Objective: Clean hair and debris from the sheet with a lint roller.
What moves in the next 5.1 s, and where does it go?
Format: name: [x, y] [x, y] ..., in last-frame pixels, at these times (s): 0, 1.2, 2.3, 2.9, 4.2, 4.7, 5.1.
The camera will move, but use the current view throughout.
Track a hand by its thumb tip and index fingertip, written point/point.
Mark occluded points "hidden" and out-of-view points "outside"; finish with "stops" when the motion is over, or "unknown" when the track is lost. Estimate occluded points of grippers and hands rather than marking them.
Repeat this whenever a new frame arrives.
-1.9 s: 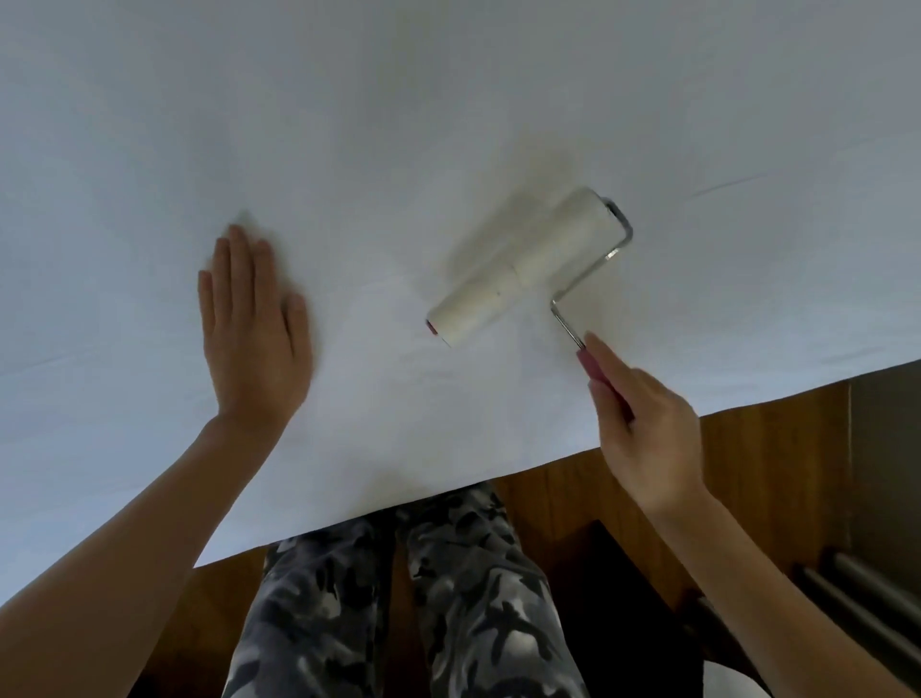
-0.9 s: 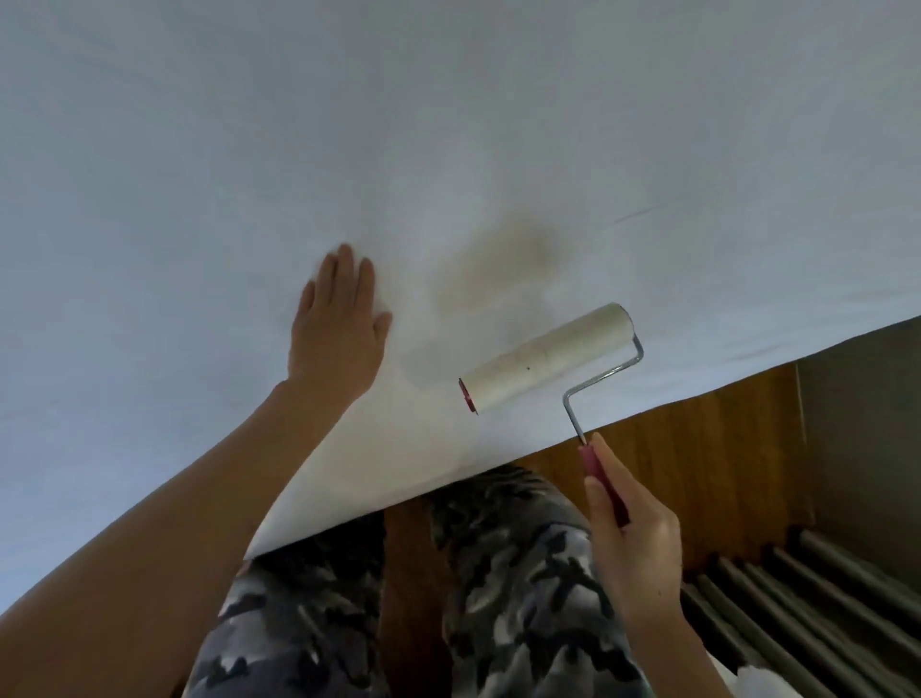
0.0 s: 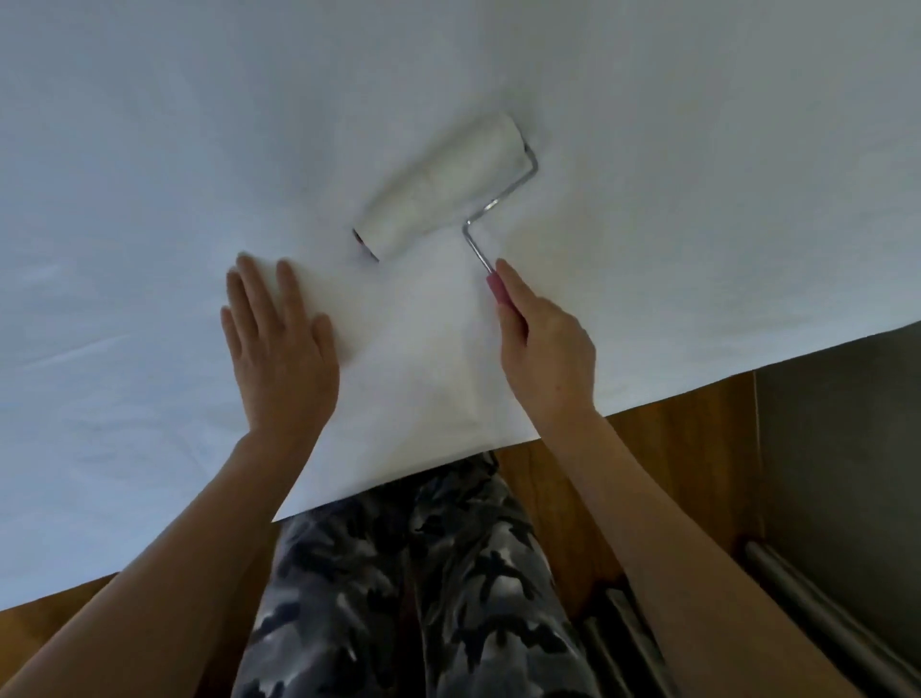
lint roller with pink handle: [445, 190] [350, 79] outside outside outside outside outside
left hand: [314, 317]/[278, 266] [304, 335]/[285, 277] [292, 106]/[224, 56] [231, 60]/[158, 21] outside outside outside
right hand: [498, 291]/[498, 258] [413, 182]/[418, 157] outside outside outside outside outside

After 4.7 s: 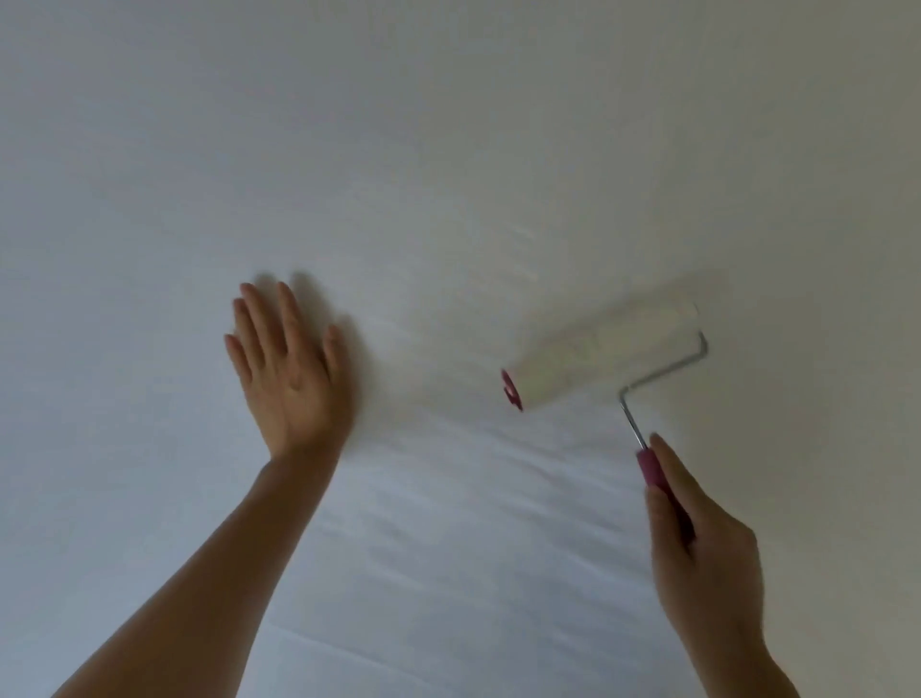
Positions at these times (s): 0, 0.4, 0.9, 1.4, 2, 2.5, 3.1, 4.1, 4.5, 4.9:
lint roller with pink handle: [606, 350] [277, 127] [493, 280] [658, 421] outside outside outside outside outside outside
left hand: [326, 327]/[272, 291] [284, 324]/[244, 287] [283, 327]/[242, 287] [311, 328]/[263, 286] [863, 692]/[820, 609] outside outside outside outside outside
right hand: [646, 481]/[633, 432] [377, 174]/[362, 172] [582, 355]/[555, 324] [772, 523]/[738, 480] outside outside outside outside outside outside

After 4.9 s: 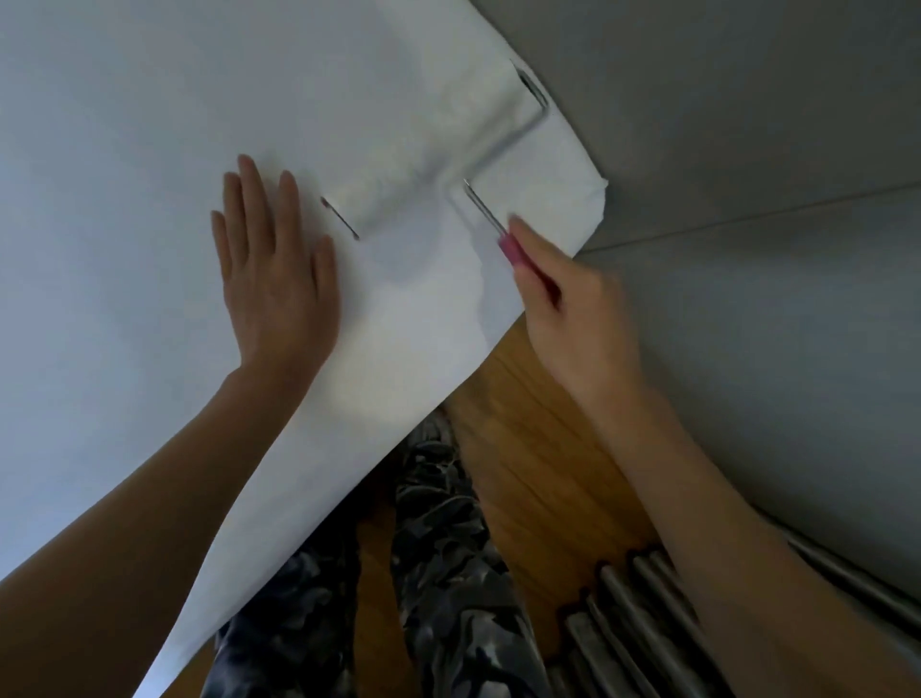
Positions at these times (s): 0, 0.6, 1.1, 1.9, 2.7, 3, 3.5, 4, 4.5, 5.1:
lint roller with pink handle: [432, 153] [542, 286] [395, 174] [506, 340] [81, 371] [344, 404] [105, 552] [55, 592] [340, 347] outside
left hand: [309, 230]/[272, 170] [317, 228]/[283, 168] [184, 252]/[128, 194] [159, 282]/[104, 222] outside outside outside outside outside outside
right hand: [515, 258]/[513, 211] [621, 385]/[616, 336] [483, 290]/[486, 246] [552, 459]/[564, 413] [212, 407]/[208, 375] [429, 455]/[437, 416] [196, 501]/[275, 471] [132, 519]/[198, 476] [385, 317]/[482, 277] outside/[118, 521]

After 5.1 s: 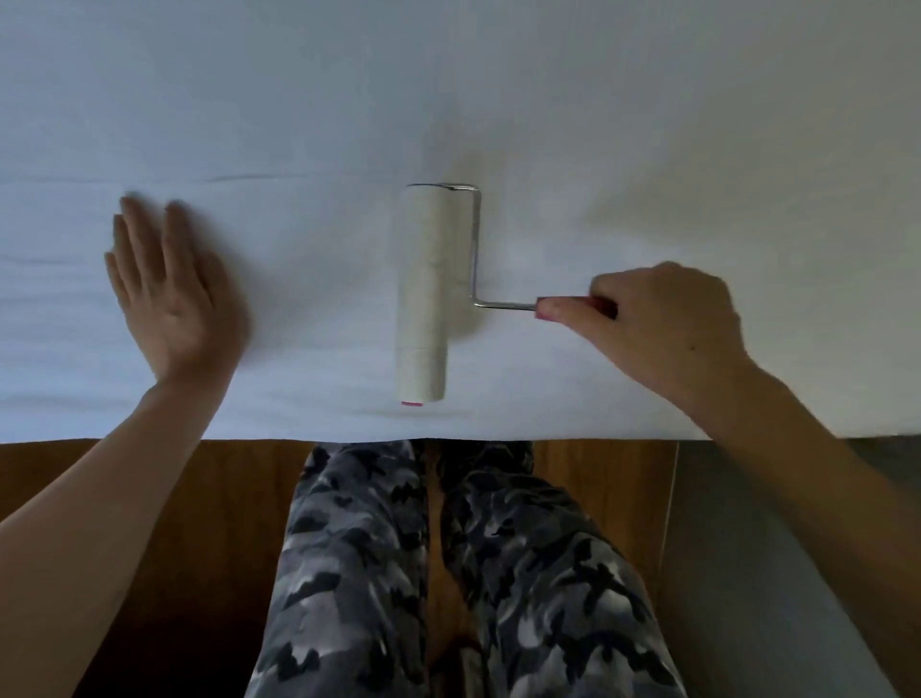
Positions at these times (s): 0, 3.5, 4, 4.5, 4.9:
lint roller with pink handle: [427, 294] [634, 433] [521, 334] [668, 407] [439, 233]
left hand: [190, 254]/[160, 202] [568, 311]/[572, 258] [226, 279]/[212, 234] [285, 242]/[269, 183] [242, 242]/[214, 191]
right hand: [540, 299]/[623, 335] [720, 503]/[717, 534] [587, 399]/[630, 450] [764, 484]/[757, 528] [520, 292]/[570, 343]

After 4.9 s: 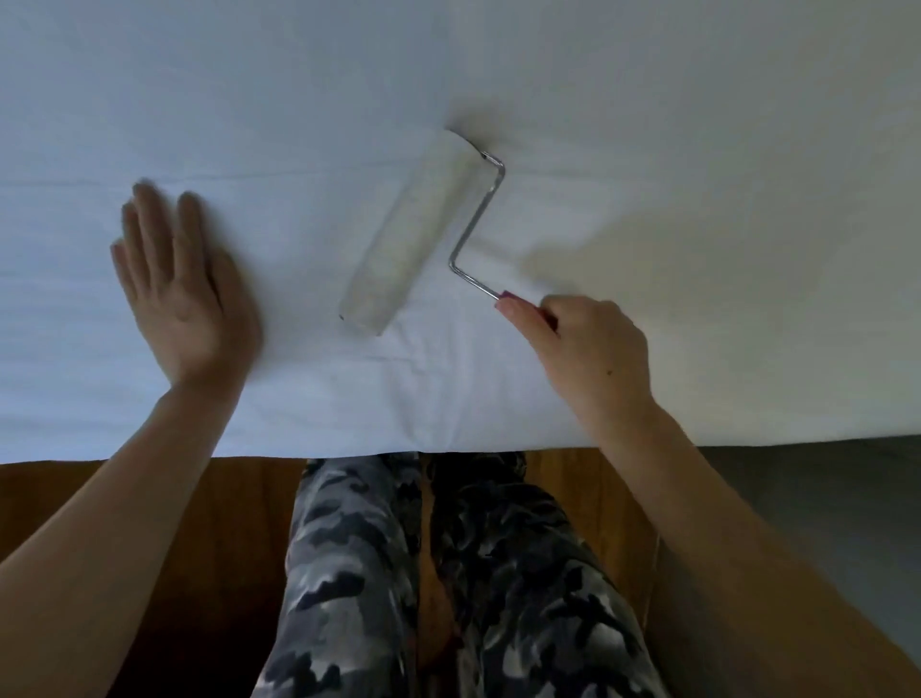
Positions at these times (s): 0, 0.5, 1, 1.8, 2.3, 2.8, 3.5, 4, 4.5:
lint roller with pink handle: [414, 235] [233, 122] [651, 345] [399, 207] [613, 295] [101, 239] [469, 214] [667, 187] [271, 177]
left hand: [203, 247]/[170, 193] [166, 249]/[129, 198] [163, 248]/[122, 199] [154, 238]/[127, 195] [143, 232]/[128, 193] outside outside [132, 244]/[96, 198] [189, 230]/[145, 175]
right hand: [504, 296]/[558, 349] [348, 166]/[416, 219] [743, 385]/[784, 435] [500, 250]/[569, 285] [719, 332]/[777, 378] [244, 233]/[335, 248] [552, 191]/[642, 217] [807, 155]/[917, 217] [406, 170]/[490, 176]

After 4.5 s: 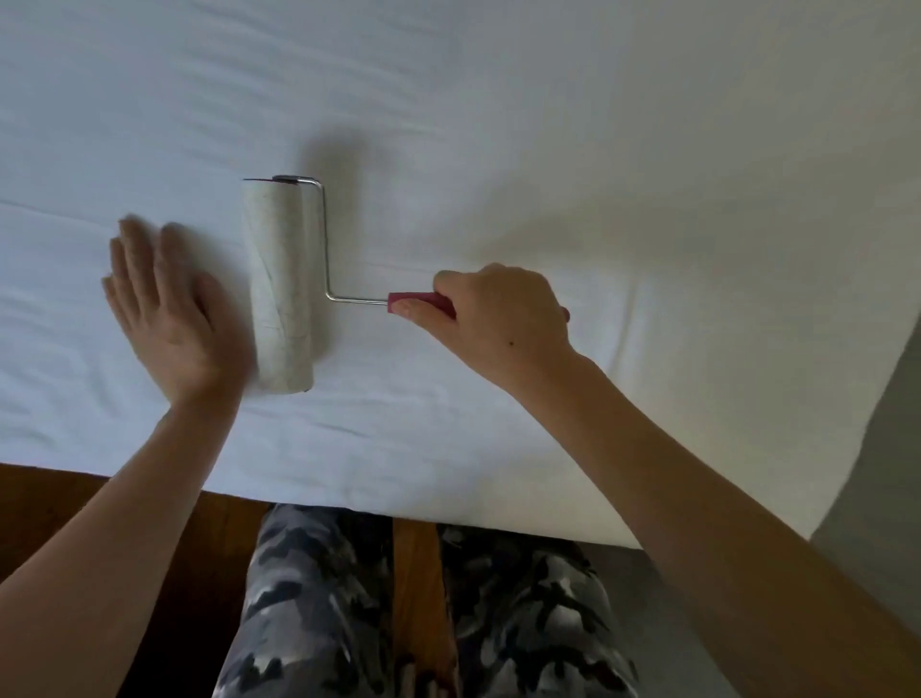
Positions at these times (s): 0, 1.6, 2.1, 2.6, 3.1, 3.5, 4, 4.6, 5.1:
lint roller with pink handle: [282, 285] [558, 177] [743, 394] [777, 411] [727, 201] [733, 362] [779, 378] outside [801, 259]
left hand: [190, 286]/[159, 226] [413, 246]/[396, 193] [408, 233]/[398, 176] [426, 246]/[435, 193] [420, 254]/[409, 198] [439, 250]/[432, 202] [470, 223]/[473, 164] [626, 58]/outside [602, 120]/[612, 64]
right hand: [401, 299]/[469, 319] [620, 234]/[658, 285] [824, 458]/[834, 514] [841, 500]/[866, 557] [752, 281]/[757, 342] [791, 441]/[770, 493] [825, 463]/[823, 520] [872, 49]/[820, 103] [810, 364]/[786, 390]

